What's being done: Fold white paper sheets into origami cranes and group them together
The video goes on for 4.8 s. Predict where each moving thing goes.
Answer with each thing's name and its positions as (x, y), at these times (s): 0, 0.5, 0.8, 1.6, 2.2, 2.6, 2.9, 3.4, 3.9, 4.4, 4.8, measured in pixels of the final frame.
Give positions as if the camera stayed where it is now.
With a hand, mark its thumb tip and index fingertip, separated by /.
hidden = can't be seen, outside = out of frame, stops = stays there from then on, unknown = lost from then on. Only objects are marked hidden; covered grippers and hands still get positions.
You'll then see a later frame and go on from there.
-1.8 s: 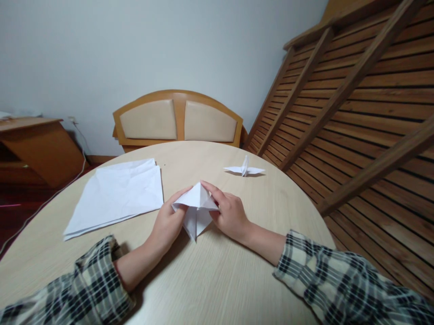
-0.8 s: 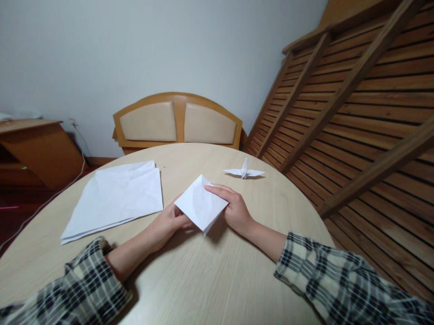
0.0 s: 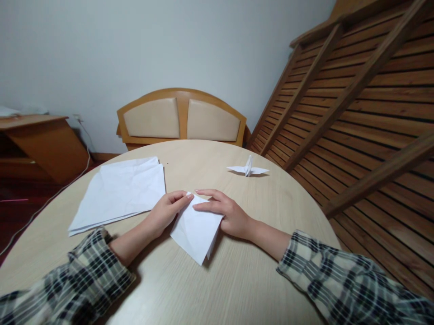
partly folded white origami paper: (197, 227) (191, 218) (197, 227) (195, 228) (191, 222) (188, 218) (201, 190) (196, 190) (191, 189) stops
left hand: (195, 196)/(193, 204) (190, 190)/(190, 199) (201, 204)/(200, 206) (194, 193)/(196, 196) (196, 197)/(193, 192) (185, 187)/(182, 181) (176, 180)/(187, 182) (189, 194)/(188, 182) (191, 194)/(190, 199) (195, 198)/(195, 193) (194, 198)/(195, 193)
right hand: (211, 215)/(193, 209) (215, 207)/(198, 201) (208, 206)/(198, 200) (212, 209)/(202, 200) (213, 208)/(204, 185) (214, 203)/(202, 200) (224, 187)/(215, 180) (221, 190)/(211, 184) (215, 192)/(208, 187) (215, 193)/(208, 182) (213, 199)/(207, 185)

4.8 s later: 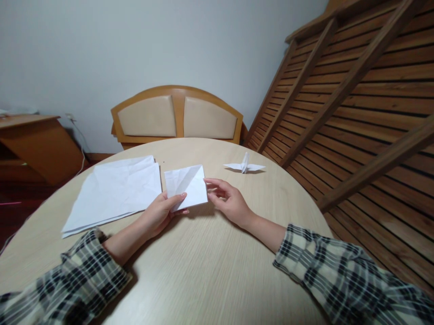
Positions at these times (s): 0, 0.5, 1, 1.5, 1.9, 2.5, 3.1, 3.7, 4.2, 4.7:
partly folded white origami paper: (186, 186) (189, 188) (195, 194) (193, 188) (193, 185) (198, 189) (195, 189) (198, 189) (201, 194) (202, 202)
left hand: (190, 195)/(191, 190) (191, 197)/(193, 195) (195, 205)/(194, 207) (193, 206)/(191, 199) (190, 197)/(185, 197) (191, 201)/(192, 196) (193, 205)/(188, 203) (199, 207)/(195, 208) (204, 218)/(202, 217) (198, 204)/(193, 198)
right hand: (209, 196)/(203, 182) (209, 199)/(201, 198) (207, 191)/(209, 194) (213, 198)/(207, 185) (214, 195)/(205, 190) (208, 190)/(209, 193) (210, 189)/(208, 187) (210, 188)/(217, 186) (207, 192)/(205, 190) (204, 197)/(206, 194)

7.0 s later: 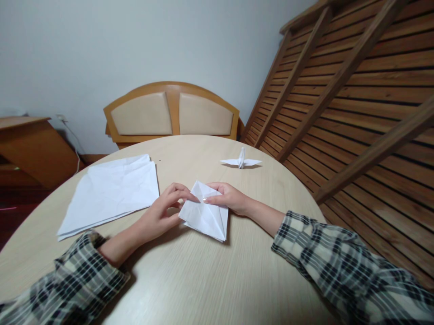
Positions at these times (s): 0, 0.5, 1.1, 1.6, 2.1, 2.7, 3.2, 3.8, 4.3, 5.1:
partly folded white origami paper: (205, 212) (202, 216) (194, 211) (194, 211) (194, 213) (194, 208) (195, 208) (196, 203) (200, 203) (200, 202)
left hand: (187, 210)/(196, 202) (194, 212)/(190, 214) (192, 201)/(186, 195) (190, 198)/(188, 185) (184, 198)/(188, 199) (185, 194)/(182, 185) (188, 195)/(192, 193) (190, 204)/(193, 189) (191, 206)/(195, 188) (185, 206)/(195, 190)
right hand: (204, 202)/(196, 196) (200, 203)/(193, 187) (198, 203)/(193, 180) (198, 197)/(194, 193) (201, 200)/(203, 200) (202, 190)/(204, 192) (209, 189)/(202, 194) (202, 193)/(200, 193) (206, 190)/(200, 191) (207, 191)/(201, 191)

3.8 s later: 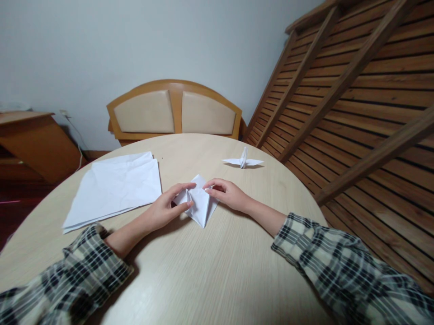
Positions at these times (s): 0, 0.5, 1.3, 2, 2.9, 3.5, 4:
left hand: (193, 201)/(196, 187) (194, 204)/(198, 186) (188, 203)/(197, 188) (182, 197)/(191, 190) (187, 190)/(189, 196) (190, 186)/(192, 196) (188, 192)/(189, 189)
right hand: (205, 191)/(203, 191) (209, 188)/(203, 189) (209, 189)/(204, 189) (209, 194)/(202, 190) (209, 187)/(212, 194) (208, 185)/(213, 195) (206, 192)/(210, 200)

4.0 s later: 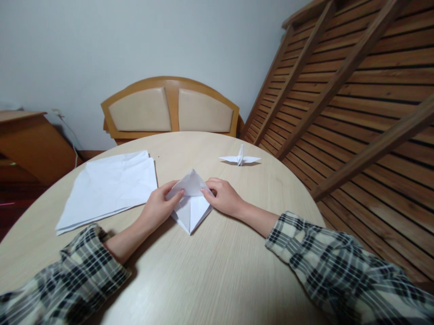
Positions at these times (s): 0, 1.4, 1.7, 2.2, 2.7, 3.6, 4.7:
partly folded white origami paper: (191, 202) (198, 192) (195, 194) (198, 196) (196, 201) (195, 206) (190, 207)
left hand: (184, 190)/(185, 187) (191, 197)/(184, 175) (187, 203)/(184, 174) (181, 184)/(188, 179) (184, 187)/(190, 191) (190, 194)/(194, 189) (186, 197)/(187, 194)
right hand: (202, 190)/(207, 198) (210, 184)/(207, 187) (209, 186)/(206, 188) (210, 186)/(206, 185) (206, 190)/(201, 187) (204, 191)/(199, 189) (204, 198)/(198, 199)

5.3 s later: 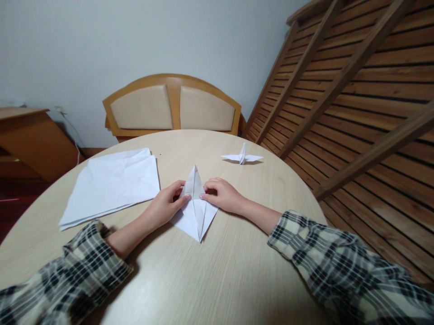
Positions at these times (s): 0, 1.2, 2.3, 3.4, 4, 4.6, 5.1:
partly folded white origami paper: (195, 205) (202, 218) (199, 210) (195, 197) (190, 183) (189, 196) (193, 199)
left hand: (191, 196)/(194, 188) (196, 205)/(199, 198) (195, 206)/(198, 193) (197, 218)/(197, 204) (184, 188)/(188, 193) (181, 191)/(180, 175) (182, 203)/(194, 197)
right hand: (200, 197)/(205, 198) (208, 176)/(207, 178) (209, 195)/(198, 197) (208, 191)/(204, 192) (214, 179)/(206, 168) (209, 199)/(196, 195) (209, 198)/(197, 195)

